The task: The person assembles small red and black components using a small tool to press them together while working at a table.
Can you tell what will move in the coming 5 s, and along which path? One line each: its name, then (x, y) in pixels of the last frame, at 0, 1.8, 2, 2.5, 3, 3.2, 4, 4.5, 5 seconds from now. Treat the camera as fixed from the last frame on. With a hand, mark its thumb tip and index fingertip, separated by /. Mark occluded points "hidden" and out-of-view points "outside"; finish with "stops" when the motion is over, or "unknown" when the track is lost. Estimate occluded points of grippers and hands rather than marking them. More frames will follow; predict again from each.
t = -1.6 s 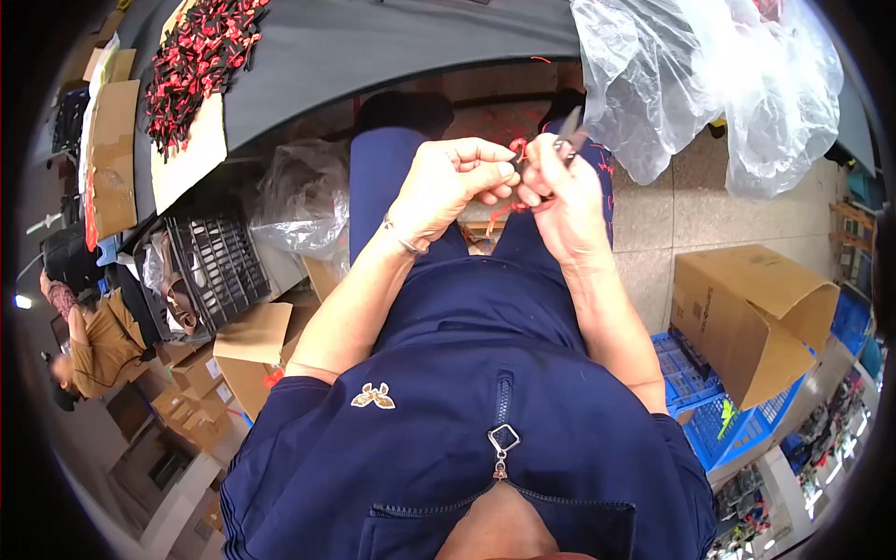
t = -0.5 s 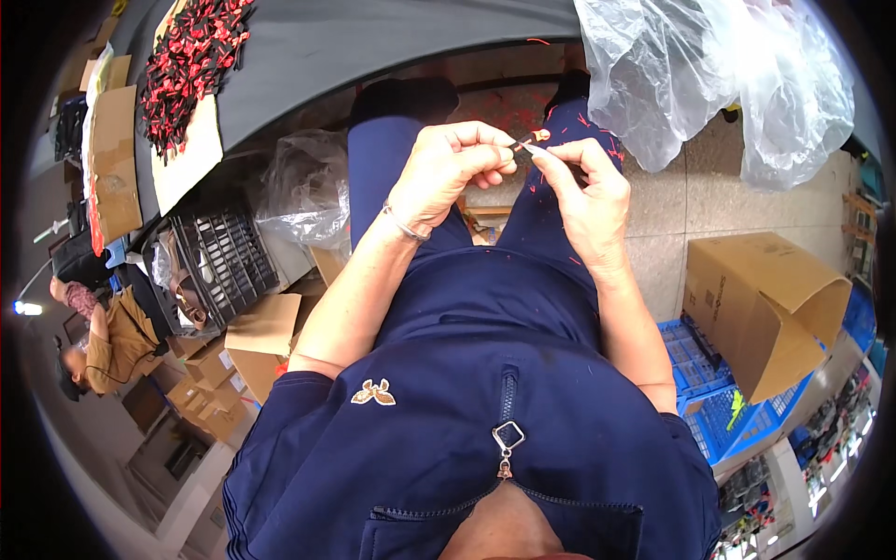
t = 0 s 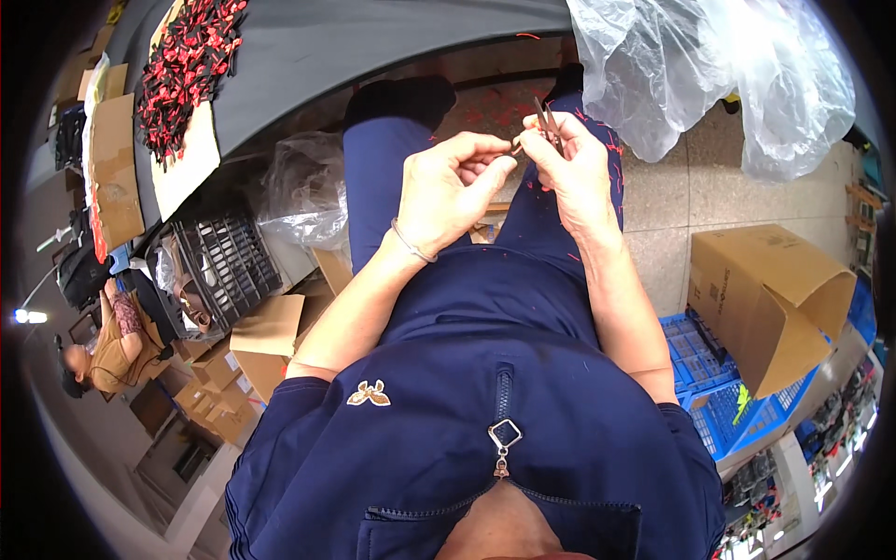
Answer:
small metal thread snips: (547, 126) (576, 154) (571, 154) (568, 142) (568, 141) (571, 140) (568, 152) (541, 117) (553, 129)
black and red fabric tag: (517, 147) (294, 172) hidden hidden hidden hidden hidden hidden hidden
black and red fabric tag: hidden hidden hidden hidden hidden outside (372, 2) (512, 81) (533, 99)
left hand: (505, 163)/(506, 149) (299, 181)/(294, 179) (315, 214)/(312, 216) (341, 185)/(342, 191) outside outside (360, 23)/(371, 18) (484, 107)/(494, 103) (501, 121)/(511, 118)
right hand: (523, 138)/(527, 126) (563, 153)/(568, 148) (558, 153)/(564, 149) (553, 145)/(576, 124) (566, 141)/(576, 129) (571, 142)/(578, 130) (560, 154)/(570, 145) (531, 129)/(554, 106) (544, 134)/(564, 124)

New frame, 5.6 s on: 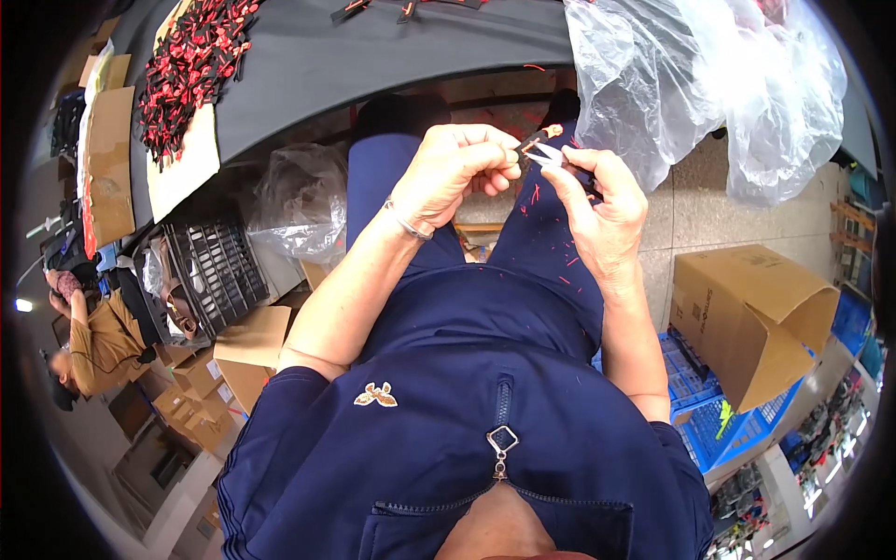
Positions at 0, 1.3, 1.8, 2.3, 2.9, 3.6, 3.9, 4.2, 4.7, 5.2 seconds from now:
small metal thread snips: (560, 161) (559, 153) (538, 175) (577, 166) (567, 153) (563, 162) (565, 162) (561, 164) (550, 180) (559, 186)
black and red fabric tag: (536, 139) (527, 169) (525, 156) (308, 170) hidden hidden hidden hidden hidden hidden
black and red fabric tag: (350, 10) hidden hidden hidden hidden outside (339, 2) (376, 40) (525, 156) (531, 172)
left hand: (508, 154)/(519, 153) (509, 174)/(511, 173) (496, 172)/(505, 173) (304, 183)/(306, 180) (310, 229)/(310, 233) (353, 19)/(349, 5) (340, 24)/(336, 20) (373, 73)/(387, 60) (503, 178)/(511, 166) (510, 190)/(519, 181)
right hand: (548, 169)/(567, 157) (534, 158)/(543, 135) (534, 181)/(549, 173) (563, 160)/(575, 158) (552, 156)/(569, 150) (551, 165)/(571, 155) (551, 162)/(570, 152) (545, 170)/(567, 151) (537, 190)/(560, 173) (548, 192)/(567, 185)

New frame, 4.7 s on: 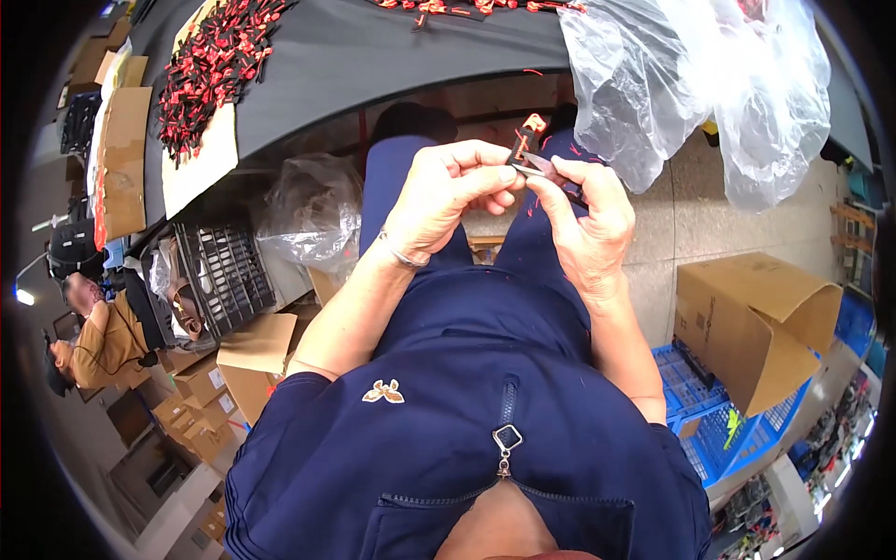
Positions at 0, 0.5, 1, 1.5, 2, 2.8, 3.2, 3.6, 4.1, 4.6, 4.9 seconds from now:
small metal thread snips: (550, 172) (559, 180) (564, 175) (578, 214) (567, 169) (559, 191) (558, 191) (553, 188) (583, 177) (577, 166) (571, 167)
black and red fabric tag: (525, 141) (531, 158) (532, 160) (532, 160) (539, 179) (542, 171) (540, 172) (535, 174) (324, 181) hidden hidden
left hand: (506, 170)/(514, 161) (513, 182)/(521, 175) (507, 173)/(520, 176) (503, 170)/(514, 178) (531, 194)/(529, 179) (525, 182)/(527, 181) (524, 183)/(527, 181) (515, 182)/(522, 183) (321, 189)/(325, 188) (311, 240)/(306, 242) (316, 244)/(315, 247)
right hand: (538, 183)/(559, 165) (548, 185)/(566, 179) (553, 182)/(574, 171) (556, 219)/(566, 196) (545, 171)/(552, 156) (548, 191)/(561, 191) (546, 193)/(563, 191) (545, 188)/(557, 189) (571, 171)/(582, 170) (562, 161)/(576, 162) (559, 168)/(575, 163)

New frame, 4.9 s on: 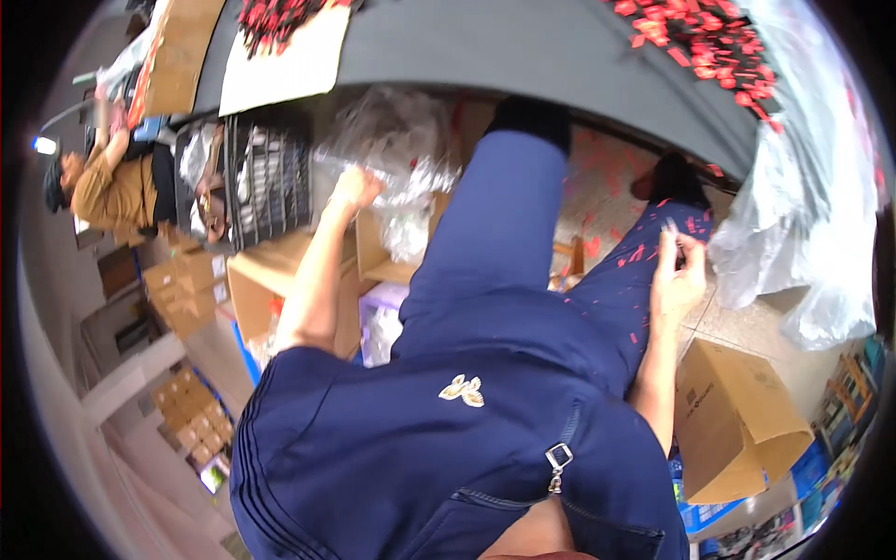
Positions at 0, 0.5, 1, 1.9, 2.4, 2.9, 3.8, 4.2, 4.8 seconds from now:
small metal thread snips: (675, 242) (672, 249) (674, 250) (698, 281) (693, 279) (698, 282) (686, 273) (676, 279) (691, 277)
black and red fabric tag: (635, 41) (635, 41) (612, 34) (685, 259) (683, 259) (684, 270) (671, 247) (670, 253) (666, 257)
left hand: (386, 184)/(383, 186) (631, 61)/(612, 38) (596, 43)/(595, 39) (661, 262)/(670, 252) (660, 260)/(668, 254) (663, 273)/(671, 264) (653, 255)/(658, 254) (653, 259)/(657, 258) (646, 269)/(646, 263)
right hand: (665, 238)/(679, 240) (661, 243)/(680, 243) (665, 244)/(683, 246) (683, 283)/(713, 287) (679, 280)/(704, 283) (691, 281)/(701, 283) (675, 269)/(689, 264) (666, 283)/(689, 280) (676, 266)/(687, 268)

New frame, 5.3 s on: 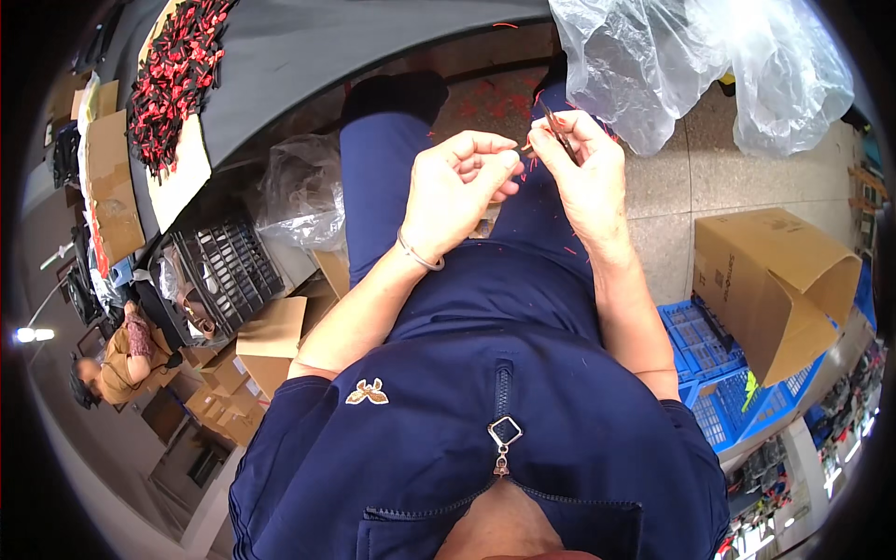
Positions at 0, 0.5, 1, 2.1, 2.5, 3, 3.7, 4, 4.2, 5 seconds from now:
small metal thread snips: (557, 132) (552, 130) (548, 155) (566, 119) (572, 115) (561, 121) (562, 120) (560, 121) (560, 124) (542, 135)
black and red fabric tag: (526, 147) (521, 137) (522, 134) (277, 167) hidden hidden hidden hidden hidden hidden
black and red fabric tag: outside outside outside outside outside outside outside outside outside (508, 121)
left hand: (512, 158)/(511, 149) (503, 154)/(512, 149) (505, 147)/(515, 146) (287, 171)/(289, 168) (313, 214)/(313, 216) (343, 30)/(346, 38) outside outside (392, 5)/outside (482, 136)/(495, 125)
right hand: (533, 135)/(537, 128) (534, 140)/(532, 126) (537, 159)/(552, 153) (549, 120)/(569, 104) (552, 115)/(571, 102) (563, 124)/(570, 110) (564, 124)/(571, 116) (560, 125)/(568, 115) (550, 129)/(564, 112) (533, 145)/(557, 132)

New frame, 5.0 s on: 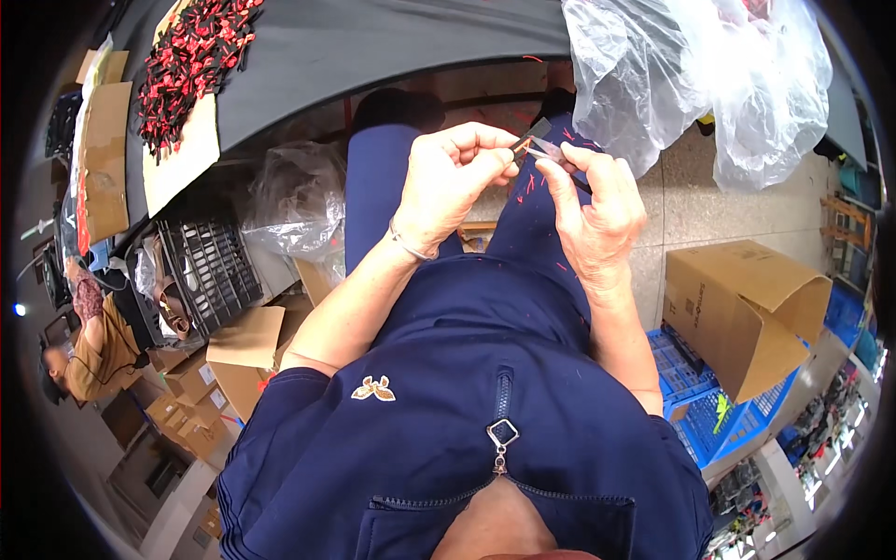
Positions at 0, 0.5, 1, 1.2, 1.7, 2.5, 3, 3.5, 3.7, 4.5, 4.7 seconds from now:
small metal thread snips: (556, 155) (566, 152) (577, 150) (574, 185) (555, 156) (563, 152) (549, 154) (542, 155) stops
black and red fabric tag: (529, 140) (531, 140) (532, 162) (522, 137) (528, 149) (373, 113) hidden hidden hidden hidden hidden
black and red fabric tag: hidden hidden hidden hidden hidden hidden hidden hidden hidden outside (361, 12)
left hand: (505, 151)/(515, 143) (510, 155)/(520, 148) (528, 172)/(528, 160) (506, 147)/(511, 141) (506, 150)/(518, 146) (362, 127)/(369, 117) (295, 213)/(294, 213) (341, 143)/(349, 146) (362, 19)/(365, 11) (334, 7)/(334, 10) (349, 24)/(355, 24)
right hand: (547, 164)/(569, 153) (547, 161)/(563, 152) (549, 149)/(548, 160) (534, 182)/(545, 189) (553, 163)/(569, 154) (554, 152)/(565, 148) (537, 152)/(552, 145) (526, 159)/(548, 143) (531, 158)/(548, 145) stops

